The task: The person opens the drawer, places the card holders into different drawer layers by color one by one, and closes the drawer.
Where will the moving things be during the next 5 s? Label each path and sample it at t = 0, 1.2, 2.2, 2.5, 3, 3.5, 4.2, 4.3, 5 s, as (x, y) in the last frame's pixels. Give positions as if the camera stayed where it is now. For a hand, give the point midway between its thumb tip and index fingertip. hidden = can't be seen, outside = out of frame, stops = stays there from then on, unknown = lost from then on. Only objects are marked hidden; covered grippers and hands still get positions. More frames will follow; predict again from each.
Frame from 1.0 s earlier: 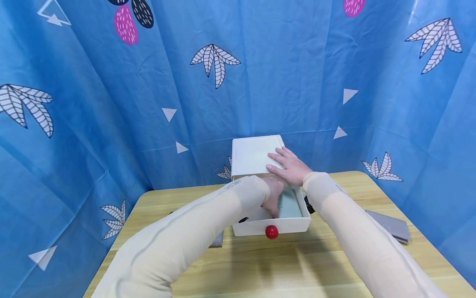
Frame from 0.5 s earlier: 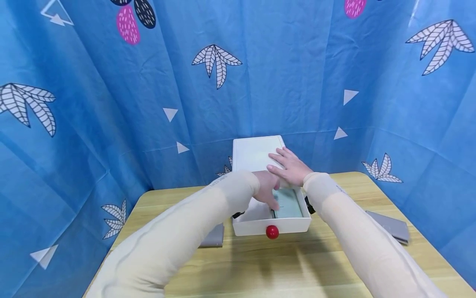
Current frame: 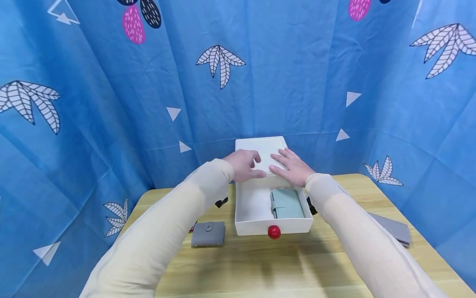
left hand: (260, 169) (249, 157) (253, 158) unknown

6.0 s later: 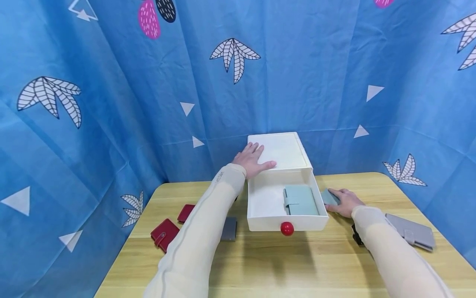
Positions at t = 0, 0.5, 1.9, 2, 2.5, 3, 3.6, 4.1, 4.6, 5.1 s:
light blue card holder: (335, 201) (335, 203) (333, 217) stops
right hand: (324, 198) (324, 199) (322, 218) (322, 219) (322, 221) (321, 222) (321, 219) (325, 217) stops

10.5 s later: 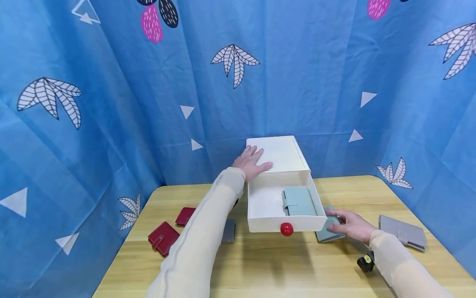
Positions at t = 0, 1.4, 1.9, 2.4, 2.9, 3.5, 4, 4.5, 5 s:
light blue card holder: (330, 224) (332, 208) (331, 197) (330, 188) (334, 181) (325, 177) (306, 188) (288, 192) (278, 196)
right hand: (325, 219) (328, 203) (331, 192) (331, 185) (335, 178) (328, 175) (304, 184) (285, 188) (273, 195)

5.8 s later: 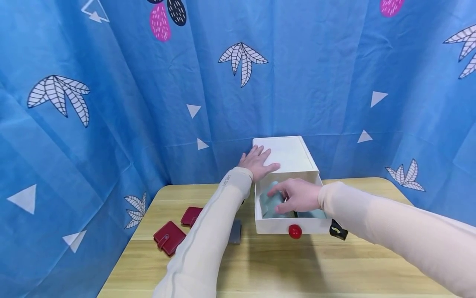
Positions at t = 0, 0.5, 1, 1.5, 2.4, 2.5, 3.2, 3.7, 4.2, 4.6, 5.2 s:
right hand: (268, 204) (267, 206) (274, 209) (275, 211) (274, 214) (274, 215) (273, 214) (278, 205) (289, 215) (300, 223) (304, 240)

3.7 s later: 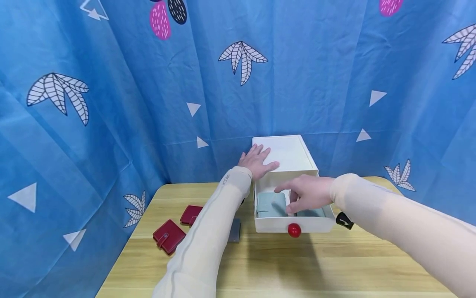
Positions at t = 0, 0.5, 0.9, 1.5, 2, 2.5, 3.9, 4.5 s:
right hand: (278, 204) (289, 213) (300, 221) (304, 238) (296, 235) (290, 234) (288, 229) (289, 222)

